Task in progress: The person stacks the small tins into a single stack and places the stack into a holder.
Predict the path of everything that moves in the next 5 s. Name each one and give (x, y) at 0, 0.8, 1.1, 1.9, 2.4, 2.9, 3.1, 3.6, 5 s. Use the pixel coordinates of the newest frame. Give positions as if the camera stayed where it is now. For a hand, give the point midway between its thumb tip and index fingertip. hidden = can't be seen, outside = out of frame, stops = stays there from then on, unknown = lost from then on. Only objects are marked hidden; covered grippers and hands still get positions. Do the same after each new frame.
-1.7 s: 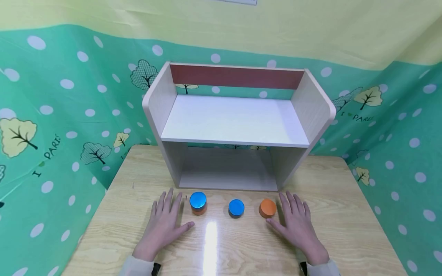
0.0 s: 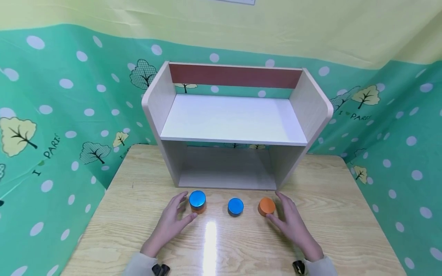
orange tin: (267, 207) (266, 207) (266, 207) (267, 206) (265, 205) (263, 203) (262, 202) (257, 199) (234, 192)
right hand: (270, 205) (267, 206) (267, 206) (267, 206) (267, 203) (266, 201) (265, 200) (259, 198) (235, 191)

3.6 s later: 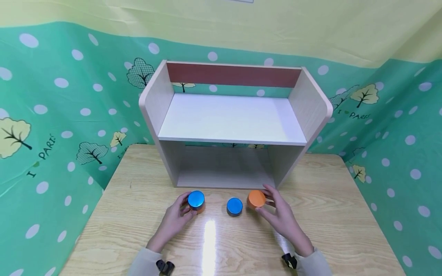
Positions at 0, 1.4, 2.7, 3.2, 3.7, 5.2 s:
orange tin: (256, 199) (233, 192) (209, 189) (200, 192) (195, 194) (195, 195)
right hand: (258, 198) (234, 191) (208, 187) (197, 189) (193, 191) (208, 189)

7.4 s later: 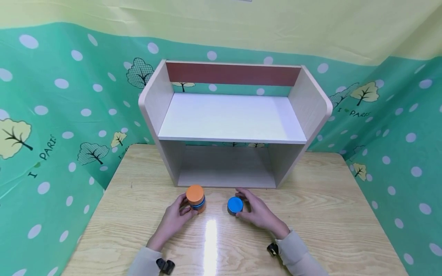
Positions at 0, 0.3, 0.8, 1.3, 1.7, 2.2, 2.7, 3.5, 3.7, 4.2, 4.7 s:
dark tin with blue lid: (235, 205) (235, 206) (235, 205) (235, 206) (235, 205) (234, 205) (233, 203) (232, 200) (232, 199) (230, 196) (227, 193)
right hand: (233, 203) (233, 204) (233, 204) (233, 204) (233, 203) (232, 203) (232, 200) (231, 198) (231, 197) (229, 195) (227, 191)

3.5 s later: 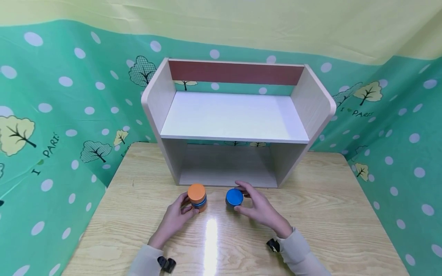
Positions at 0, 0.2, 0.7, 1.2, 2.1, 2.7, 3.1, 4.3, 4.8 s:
dark tin with blue lid: (234, 199) (234, 198) (233, 195) (230, 192) (220, 187) (208, 185) (202, 185) (195, 188) (195, 188)
right hand: (233, 197) (232, 196) (231, 194) (229, 190) (218, 186) (206, 183) (198, 182) (191, 185) (193, 185)

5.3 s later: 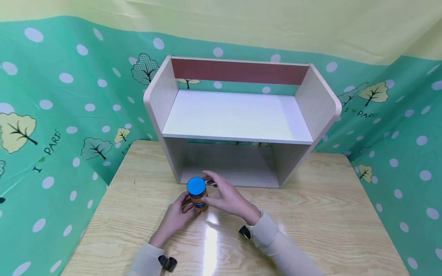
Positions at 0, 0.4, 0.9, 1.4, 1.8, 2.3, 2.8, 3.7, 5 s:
right hand: (199, 186) (206, 187) (206, 192) (205, 193) (202, 195) (201, 197) (200, 197) stops

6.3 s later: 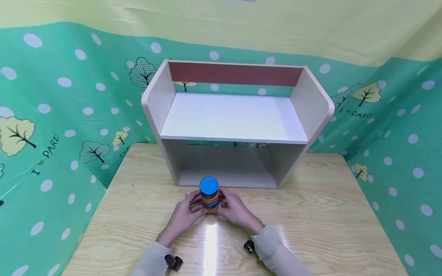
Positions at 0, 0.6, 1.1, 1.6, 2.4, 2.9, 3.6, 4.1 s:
blue-topped tin with orange base: (211, 206) (221, 207) (229, 206) (232, 206) (231, 202) (232, 201) (231, 197) (232, 195)
dark tin with blue lid: (209, 187) (221, 188) (229, 187) (232, 187) (232, 183) (232, 180) (233, 175) (233, 171)
orange tin: (210, 200) (221, 201) (229, 200) (232, 199) (232, 196) (232, 193) (232, 189) (232, 186)
left hand: (202, 202) (213, 201) (222, 200) (224, 200) (224, 197) (224, 194) (223, 191) (223, 188)
right hand: (208, 200) (220, 201) (228, 201) (232, 201) (232, 197) (232, 195) (232, 191) (233, 189)

